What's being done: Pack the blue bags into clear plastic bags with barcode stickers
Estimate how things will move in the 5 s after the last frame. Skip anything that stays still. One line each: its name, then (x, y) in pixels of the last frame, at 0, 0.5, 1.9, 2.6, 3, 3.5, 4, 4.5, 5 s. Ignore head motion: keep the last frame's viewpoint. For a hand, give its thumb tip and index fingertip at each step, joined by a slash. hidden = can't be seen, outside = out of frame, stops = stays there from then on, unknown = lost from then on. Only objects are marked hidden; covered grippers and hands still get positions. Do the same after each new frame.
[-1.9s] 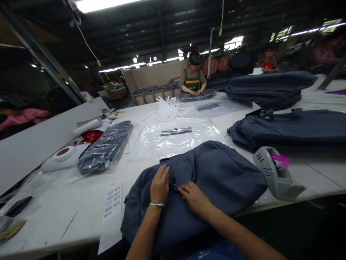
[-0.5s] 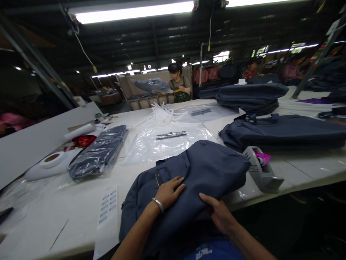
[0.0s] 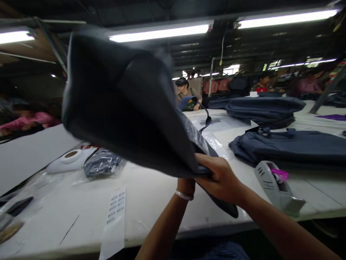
blue fabric duffel bag: (146, 119) (188, 194) (191, 188) (205, 177) (208, 173) (193, 162) stops
right hand: (201, 175)/(192, 163) (193, 222)/(174, 211) (184, 173)/(185, 177) (173, 175)/(173, 178) (174, 176)/(171, 176) (185, 149)/(184, 146) (188, 151)/(185, 150) (185, 148)/(184, 142) (210, 152)/(206, 145)

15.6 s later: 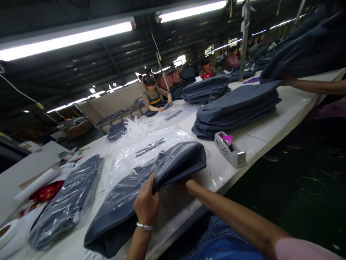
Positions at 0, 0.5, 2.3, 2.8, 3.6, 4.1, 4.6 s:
blue fabric duffel bag: (149, 188) (159, 176) (150, 175) (152, 174) (155, 172) (152, 174) (154, 171)
clear plastic bag: (149, 184) (164, 187) (155, 185) (158, 176) (164, 184) stops
left hand: (154, 190)/(152, 173) (168, 193)/(172, 177) (198, 178)/(204, 173) unknown
right hand: (177, 173)/(177, 174) (185, 214)/(184, 222) (201, 163)/(200, 163) (208, 175)/(206, 179) (213, 166)/(212, 153) (218, 162)/(219, 158) (230, 174)/(229, 162)

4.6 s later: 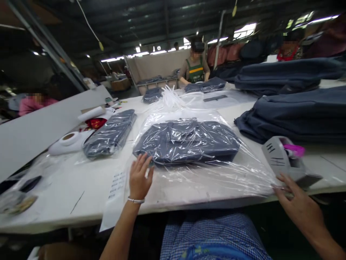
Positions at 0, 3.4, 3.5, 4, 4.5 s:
blue fabric duffel bag: (187, 143) (195, 146) (193, 147) (182, 148) (181, 147)
clear plastic bag: (192, 160) (196, 160) (197, 164) (187, 165) (186, 166)
white foam strip: hidden outside (83, 179) outside (305, 241)
left hand: (153, 168)/(152, 157) outside (81, 184)/(93, 180) (197, 182)/(197, 173) (192, 165)/(193, 162)
right hand: (274, 187)/(277, 174) (212, 161)/(210, 146) (208, 164)/(203, 150) (338, 197)/(313, 188) (289, 235)/(272, 225)

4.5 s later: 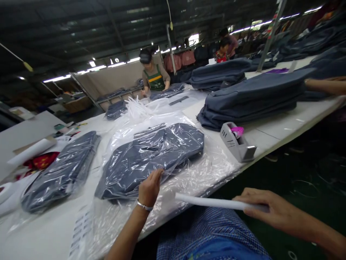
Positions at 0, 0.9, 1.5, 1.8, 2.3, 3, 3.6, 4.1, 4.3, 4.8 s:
blue fabric duffel bag: (151, 159) (158, 153) (156, 153) (156, 155) (154, 154) (159, 156) (162, 154) (154, 158) (156, 158) (152, 161)
clear plastic bag: (159, 177) (164, 175) (161, 174) (162, 177) (162, 175) (169, 173) (171, 169) (165, 174) (165, 174) (160, 176)
white foam strip: (254, 207) (174, 208) (148, 201) (157, 182) hidden hidden hidden hidden hidden hidden
left hand: (162, 175)/(163, 170) (150, 167)/(159, 152) (148, 165)/(156, 151) (149, 166)/(156, 152) (150, 168)/(157, 155) (159, 188)/(162, 171) (125, 189)/(120, 177) (128, 194)/(123, 182) (119, 182)/(118, 175) (129, 190)/(123, 175)
right hand: (243, 208)/(233, 204) (163, 210)/(158, 206) (126, 217)/(125, 213) (154, 186)/(151, 182) (151, 176)/(147, 175) (175, 179)/(161, 170) (190, 171)/(173, 169) (175, 160)/(170, 153) (182, 149)/(179, 141) (189, 151)/(185, 142)

